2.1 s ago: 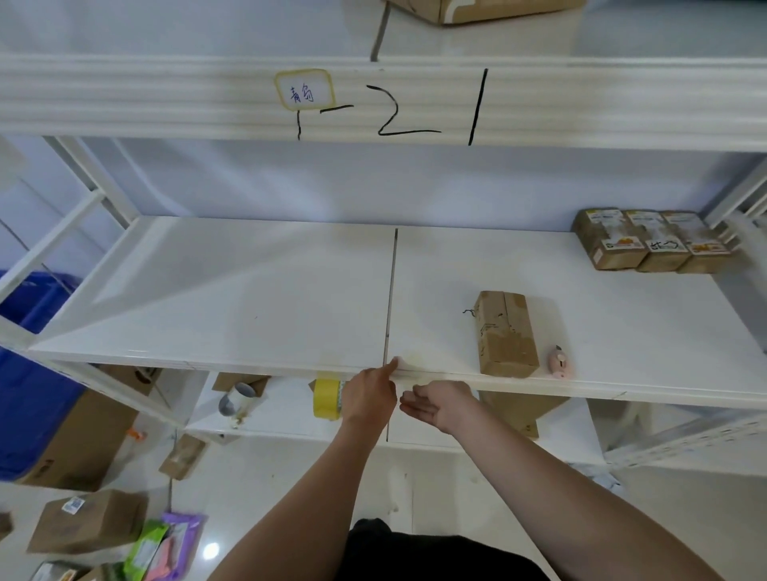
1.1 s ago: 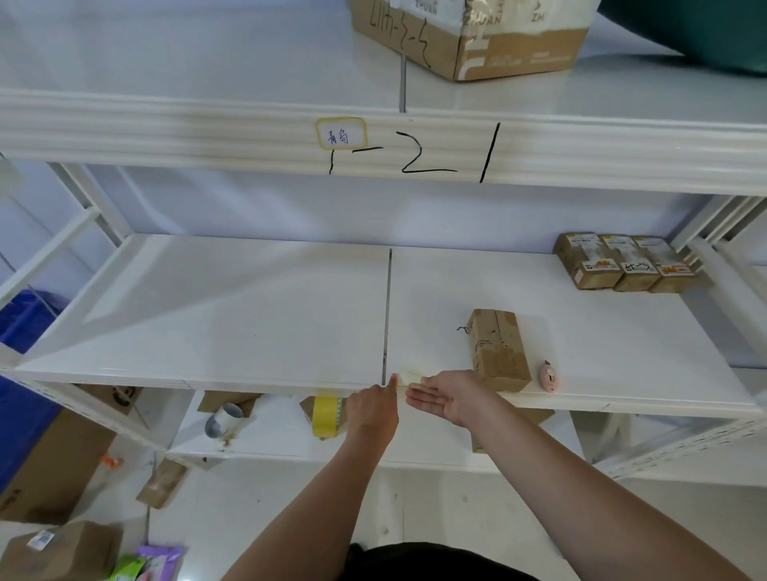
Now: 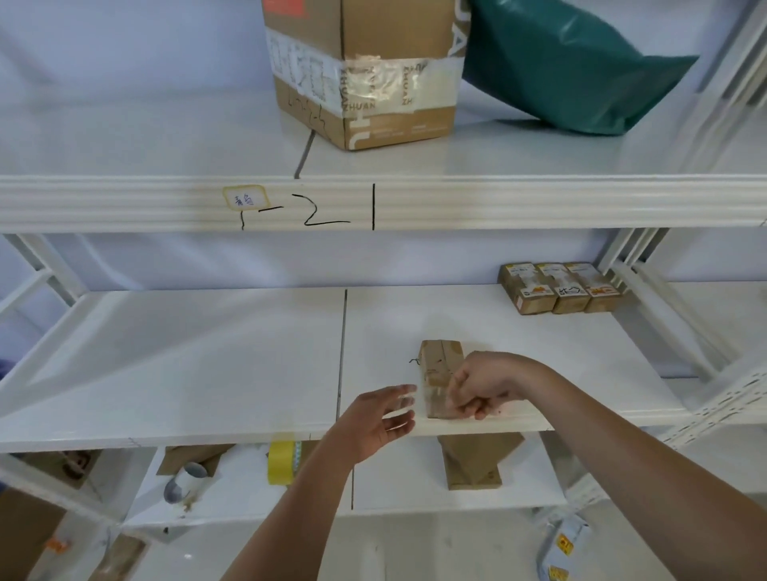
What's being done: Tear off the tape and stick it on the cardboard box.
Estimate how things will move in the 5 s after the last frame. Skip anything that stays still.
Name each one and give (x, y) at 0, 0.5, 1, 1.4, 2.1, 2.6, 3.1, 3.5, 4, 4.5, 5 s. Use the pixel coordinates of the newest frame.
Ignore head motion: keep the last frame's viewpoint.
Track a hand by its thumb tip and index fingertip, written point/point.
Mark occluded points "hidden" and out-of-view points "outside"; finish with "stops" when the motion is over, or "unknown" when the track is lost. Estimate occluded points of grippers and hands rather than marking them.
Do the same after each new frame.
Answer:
strip of clear tape: (436, 397) (451, 386) (462, 371) (452, 364) (447, 369) (447, 369) (445, 372) (447, 370) (447, 372) (444, 376) (444, 382)
left hand: (410, 392)/(417, 394) (423, 382)/(421, 383) (425, 378)/(425, 374) (425, 367)/(418, 369) (414, 365)/(409, 367) (411, 365)/(406, 366) (409, 370)/(405, 370) (409, 367)/(405, 368) (410, 369)/(406, 371) (407, 373)/(405, 375) (413, 376)/(412, 378)
right hand: (453, 402)/(450, 406) (495, 398)/(476, 394) (498, 373)/(496, 373) (490, 364)/(491, 365) (483, 372)/(488, 372) (482, 366)/(487, 366) (482, 370)/(485, 371) (481, 368)/(485, 368) (480, 369)/(485, 371) (476, 371)/(481, 377) (477, 383)/(476, 384)

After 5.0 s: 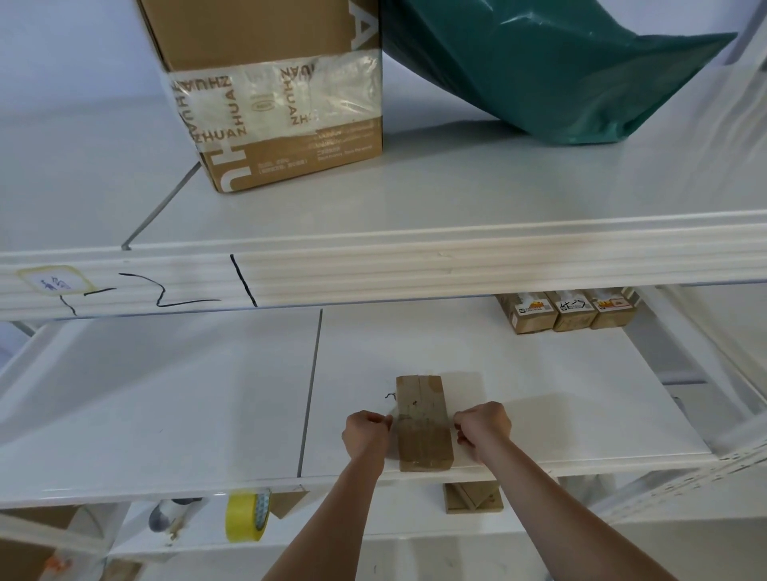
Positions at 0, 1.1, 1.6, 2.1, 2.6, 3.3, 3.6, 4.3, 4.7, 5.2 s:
small brown cardboard box: (423, 423) (423, 423) (425, 422) (427, 422) (427, 405) (417, 406) (420, 395) (420, 390) (414, 392) (418, 402)
left hand: (386, 418)/(386, 420) (382, 399)/(388, 410) (390, 419)/(396, 429) (394, 412)/(400, 426) (410, 378)/(414, 400) (381, 385)/(418, 392) (381, 383)/(419, 384) (403, 364)/(409, 381) (394, 359)/(413, 371) (397, 360)/(414, 400)
right hand: (460, 424)/(458, 426) (460, 411)/(460, 420) (452, 420)/(450, 423) (440, 419)/(446, 427) (431, 377)/(436, 390) (446, 378)/(416, 390) (450, 387)/(415, 395) (430, 358)/(428, 381) (436, 351)/(426, 376) (421, 361)/(427, 398)

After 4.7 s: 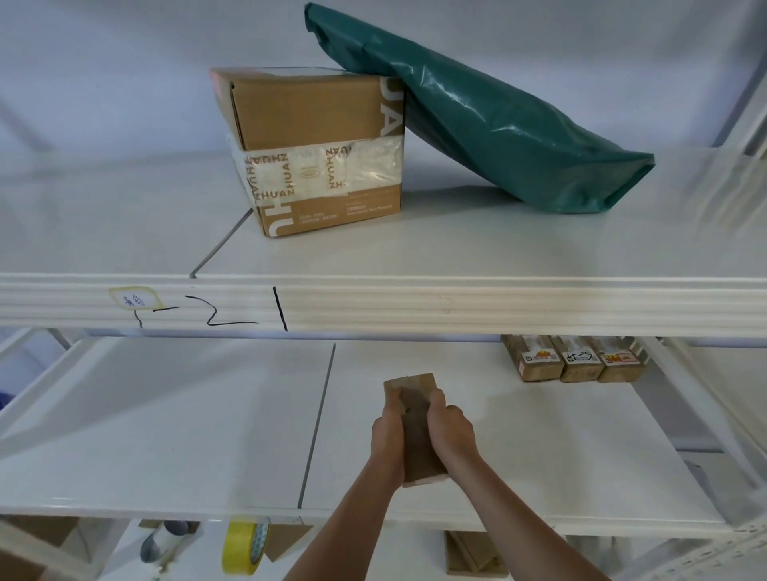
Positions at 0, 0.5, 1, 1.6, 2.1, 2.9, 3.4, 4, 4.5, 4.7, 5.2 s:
small brown cardboard box: (417, 429) (421, 439) (422, 431) (434, 432) (426, 429) (428, 437) (432, 429) (426, 460) (426, 461) (427, 460) (432, 457)
left hand: (400, 394)/(418, 408) (403, 395)/(417, 436) (412, 409)/(415, 424) (418, 421)/(400, 412) (423, 425)/(423, 424) (418, 407)/(426, 420) (435, 420)/(417, 411) (416, 454)/(403, 448) (414, 455)/(401, 450) (414, 447)/(397, 445) (342, 468)/(342, 474)
right hand: (441, 389)/(430, 414) (426, 398)/(430, 436) (437, 399)/(427, 415) (431, 413)/(455, 419) (443, 405)/(446, 417) (429, 408)/(423, 430) (450, 410)/(448, 426) (438, 465)/(445, 438) (436, 466)/(447, 442) (434, 458)/(456, 431) (411, 437)/(405, 426)

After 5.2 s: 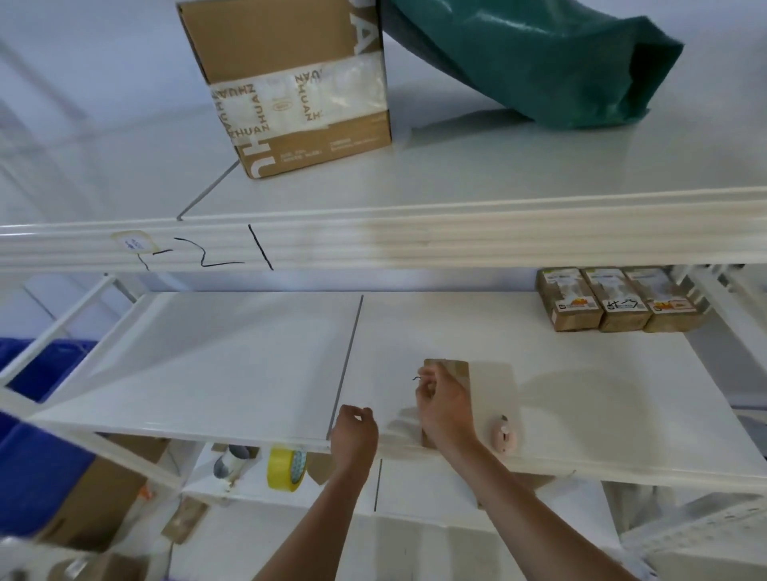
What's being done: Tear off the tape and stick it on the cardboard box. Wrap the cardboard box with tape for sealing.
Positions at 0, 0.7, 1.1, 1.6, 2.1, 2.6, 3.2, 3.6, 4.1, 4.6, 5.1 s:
yellow tape roll: (286, 468) (279, 469) (279, 475) (273, 495) (261, 507) (256, 507) (238, 489) (251, 462) (324, 415) (378, 386) (388, 386)
left hand: (361, 409)/(362, 415) (274, 456)/(254, 451) (278, 455)/(266, 452) (274, 456)/(274, 464) (266, 469)/(267, 488) (255, 467)/(266, 481) (237, 455)/(249, 451) (268, 424)/(275, 424) (346, 385)/(351, 377) (398, 357)/(392, 360) (409, 360)/(390, 372)
right hand: (423, 383)/(419, 372) (313, 449)/(301, 456) (301, 453)/(292, 459) (288, 468)/(280, 477) (274, 456)/(277, 466) (262, 442)/(267, 450) (245, 437)/(226, 449) (285, 408)/(288, 410) (390, 364)/(391, 372) (449, 368)/(450, 369) (464, 372)/(471, 373)

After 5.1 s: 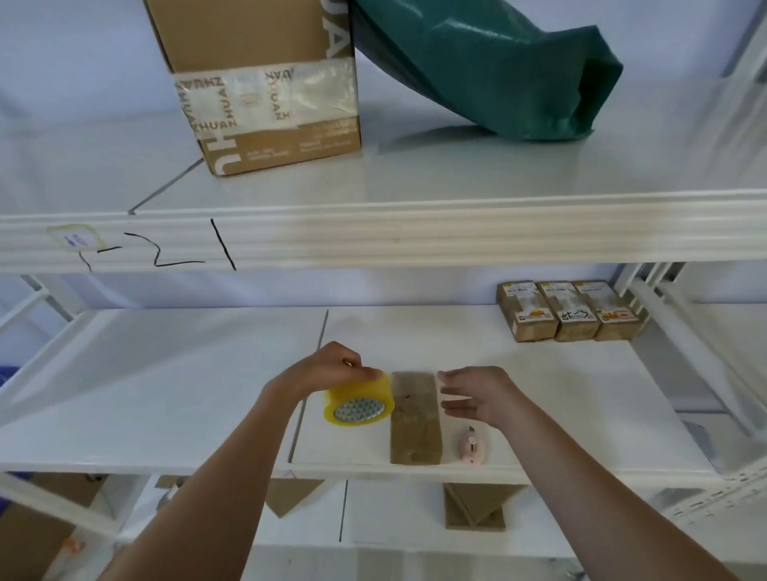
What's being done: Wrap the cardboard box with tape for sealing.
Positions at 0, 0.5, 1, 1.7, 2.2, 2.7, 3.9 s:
yellow tape roll: (358, 399) (332, 410) (328, 419) (321, 419) (322, 421) (322, 424) (330, 427)
left hand: (379, 371)/(360, 383) (381, 389)/(344, 391) (376, 401)/(338, 397) (366, 404)/(329, 396) (368, 405)/(333, 397) (368, 408)/(332, 401) (365, 408)/(336, 395)
right hand: (435, 380)/(442, 382) (443, 396)/(448, 400) (441, 407)/(448, 412) (431, 407)/(438, 410) (435, 407)/(441, 414) (433, 409)/(446, 413) (394, 410)/(424, 390)

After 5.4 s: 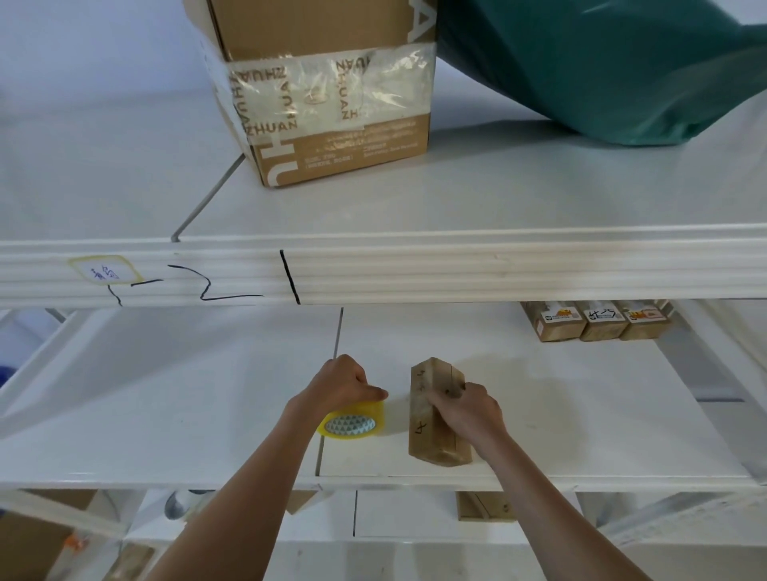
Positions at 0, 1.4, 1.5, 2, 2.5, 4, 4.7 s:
small brown cardboard box: (439, 412) (443, 413) (447, 416) (439, 400) (435, 399) (440, 399) (445, 389)
yellow tape roll: (351, 418) (386, 418) (388, 417) (367, 408) (371, 415) (361, 416) (381, 402)
left hand: (384, 392)/(364, 394) (419, 389)/(398, 395) (410, 395)/(387, 406) (405, 391)/(370, 397) (413, 394)/(381, 401) (393, 399)/(355, 401) (415, 389)/(375, 391)
right hand: (424, 388)/(450, 397) (428, 409)/(429, 408) (430, 413)/(431, 410) (431, 397)/(429, 393) (439, 394)/(428, 390) (435, 403)/(433, 387) (445, 382)/(432, 381)

